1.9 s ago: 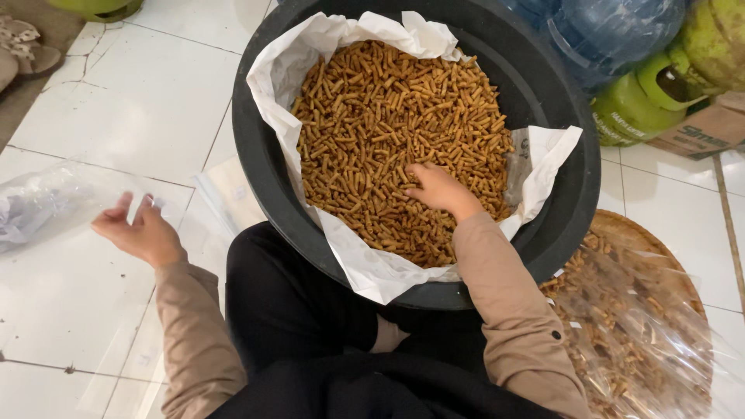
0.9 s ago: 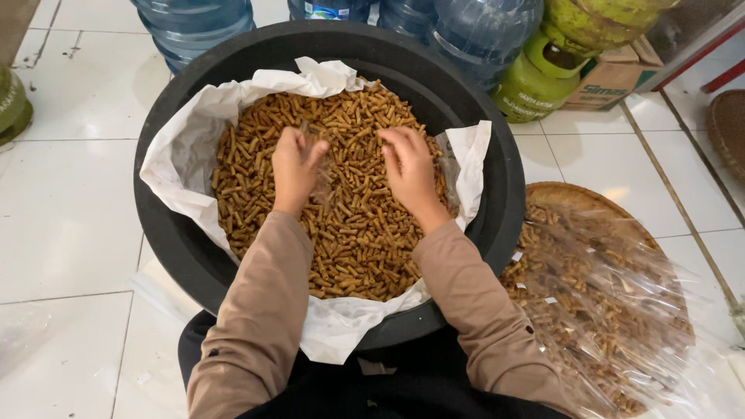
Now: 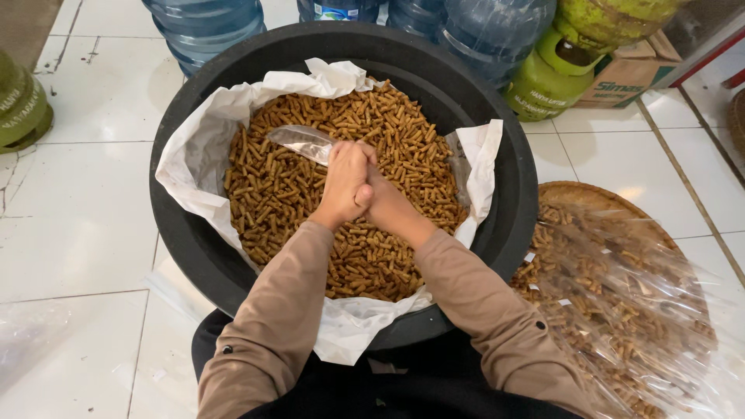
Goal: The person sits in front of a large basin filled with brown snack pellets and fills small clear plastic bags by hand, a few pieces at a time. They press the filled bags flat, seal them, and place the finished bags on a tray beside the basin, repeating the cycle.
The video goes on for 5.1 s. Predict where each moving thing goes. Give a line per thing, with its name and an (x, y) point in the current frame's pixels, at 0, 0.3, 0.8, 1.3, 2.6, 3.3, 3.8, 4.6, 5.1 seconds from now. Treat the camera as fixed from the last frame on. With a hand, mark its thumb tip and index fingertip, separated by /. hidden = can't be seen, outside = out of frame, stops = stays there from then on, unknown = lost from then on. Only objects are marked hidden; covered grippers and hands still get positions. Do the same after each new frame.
small clear plastic bag: (307, 144) (325, 140) (370, 152) (295, 160) (335, 143) (324, 134) (319, 133) (343, 138) (337, 141)
handful of brown snack sticks: hidden hidden hidden hidden (355, 93) (311, 153) (303, 153) hidden hidden
left hand: (368, 189)/(370, 164) (398, 221)/(400, 188) (381, 167)/(394, 159) (253, 125)/(240, 130) (280, 151)/(313, 148) (265, 156)/(300, 145) (253, 150)/(290, 133) (277, 156)/(313, 142) (267, 162)/(307, 142)
right hand: (350, 197)/(351, 173) (348, 181)/(342, 145) (362, 171)/(361, 133) (362, 207)/(355, 203) (348, 114)/(345, 89) (374, 75)/(360, 88) (387, 299)/(370, 270) (357, 71)/(365, 66) (367, 86)/(362, 93)

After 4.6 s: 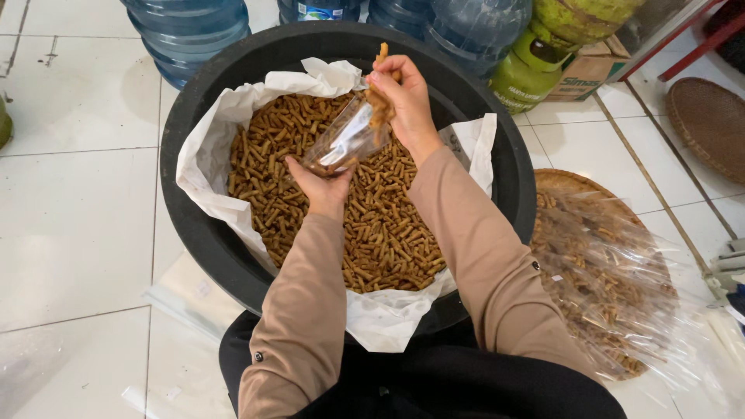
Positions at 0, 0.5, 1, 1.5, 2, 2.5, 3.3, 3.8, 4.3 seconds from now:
small clear plastic bag: (347, 136) (341, 140) (341, 143) (330, 142) (349, 146) (382, 163) (626, 222) (609, 222) hidden
left hand: (284, 157)/(315, 142) (274, 164)/(309, 142) (304, 136)/(322, 127) (289, 154)/(300, 143) (307, 157)/(321, 148) (372, 160)/(388, 158) (345, 187)/(343, 179) (300, 192)/(281, 185) (184, 299)/(120, 311)
right hand: (376, 70)/(383, 65) (386, 85)/(381, 91) (375, 171)/(357, 142) (388, 271)/(367, 261) (400, 139)/(392, 124) (406, 195)/(398, 154) (645, 230)/(670, 222) (656, 235)/(656, 223) (548, 131)/(553, 116)

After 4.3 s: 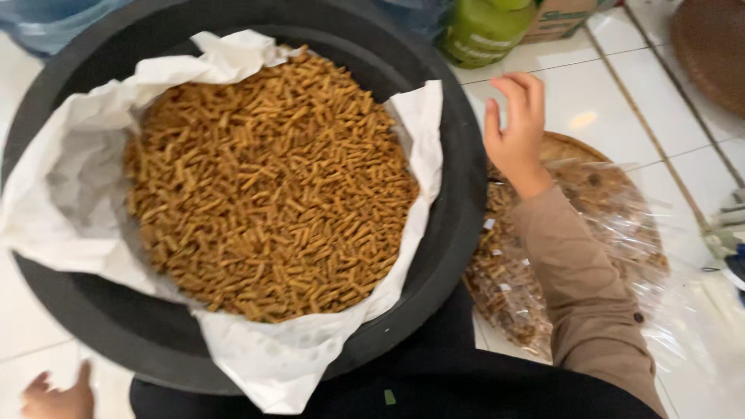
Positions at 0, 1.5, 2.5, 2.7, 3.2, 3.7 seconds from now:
small clear plastic bag: hidden outside (256, 169) (208, 161) (201, 163) (264, 155)
left hand: (106, 333)/(33, 357) outside (280, 174)/(250, 145) (278, 186)/(264, 171) (175, 166)/(206, 145) (258, 143)/(238, 132)
right hand: (493, 103)/(496, 84) (328, 216)/(317, 197) (292, 181)/(283, 172) (275, 199)/(254, 189) (289, 207)/(228, 185) (273, 192)/(266, 136)

